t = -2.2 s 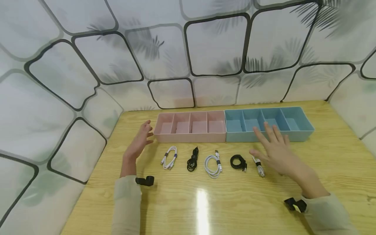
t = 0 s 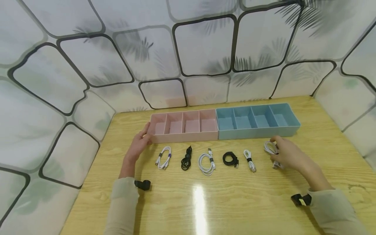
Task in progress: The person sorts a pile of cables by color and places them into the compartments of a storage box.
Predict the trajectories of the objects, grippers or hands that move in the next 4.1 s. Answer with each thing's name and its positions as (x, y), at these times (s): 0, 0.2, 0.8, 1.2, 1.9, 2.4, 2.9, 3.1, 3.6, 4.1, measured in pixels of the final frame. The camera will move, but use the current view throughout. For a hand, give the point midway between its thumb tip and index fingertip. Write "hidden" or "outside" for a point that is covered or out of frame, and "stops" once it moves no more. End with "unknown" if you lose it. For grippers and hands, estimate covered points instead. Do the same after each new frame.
white cable with black strap: (273, 152) (272, 151) (256, 145) (248, 138) (231, 125) (219, 118) (214, 117) (213, 117) (211, 119) (208, 121)
right hand: (269, 148) (268, 147) (253, 141) (246, 135) (230, 121) (218, 115) (212, 114) (211, 114) (209, 115) (207, 118)

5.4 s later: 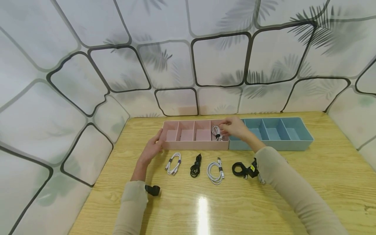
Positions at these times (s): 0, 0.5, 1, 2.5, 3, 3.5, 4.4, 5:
small tightly bundled white cable: (261, 172) (261, 172) (261, 172) (261, 172) (261, 172) (261, 172) (261, 166) (260, 160)
right hand: (219, 125) (222, 118) (227, 119) (253, 131) (261, 143) (257, 162) (257, 164) (257, 159)

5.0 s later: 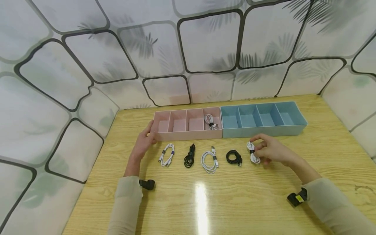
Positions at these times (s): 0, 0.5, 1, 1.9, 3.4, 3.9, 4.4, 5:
small tightly bundled white cable: (253, 152) (250, 149) (239, 144) (220, 130) (212, 128) (207, 126) (202, 123) (200, 121)
right hand: (251, 147) (249, 144) (238, 139) (221, 125) (212, 124) (207, 121) (202, 118) (200, 117)

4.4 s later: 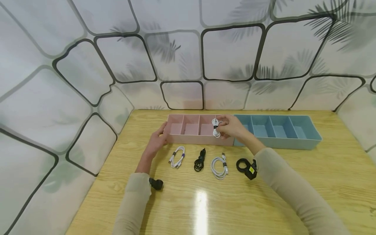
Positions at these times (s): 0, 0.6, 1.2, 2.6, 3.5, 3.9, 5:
right hand: (216, 124) (214, 122) (214, 122) (217, 122) (221, 121) (220, 121) (214, 139)

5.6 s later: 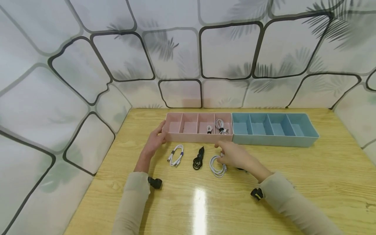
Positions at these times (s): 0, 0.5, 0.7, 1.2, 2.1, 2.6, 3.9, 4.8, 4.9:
round coiled white cable: (218, 166) (218, 166) (218, 165) (217, 164) (214, 159) (209, 147) (196, 130) (192, 124) (192, 124)
right hand: (215, 153) (218, 156) (219, 157) (214, 152) (213, 149) (209, 140) (199, 123) (195, 119) (196, 119)

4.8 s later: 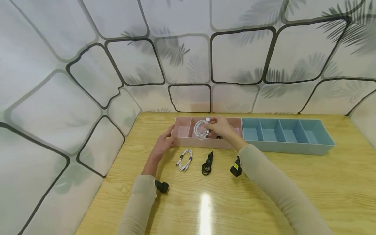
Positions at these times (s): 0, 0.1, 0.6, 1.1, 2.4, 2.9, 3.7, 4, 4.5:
right hand: (204, 124) (205, 123) (205, 121) (205, 122) (207, 124) (201, 129) (188, 150) (188, 156) (187, 157)

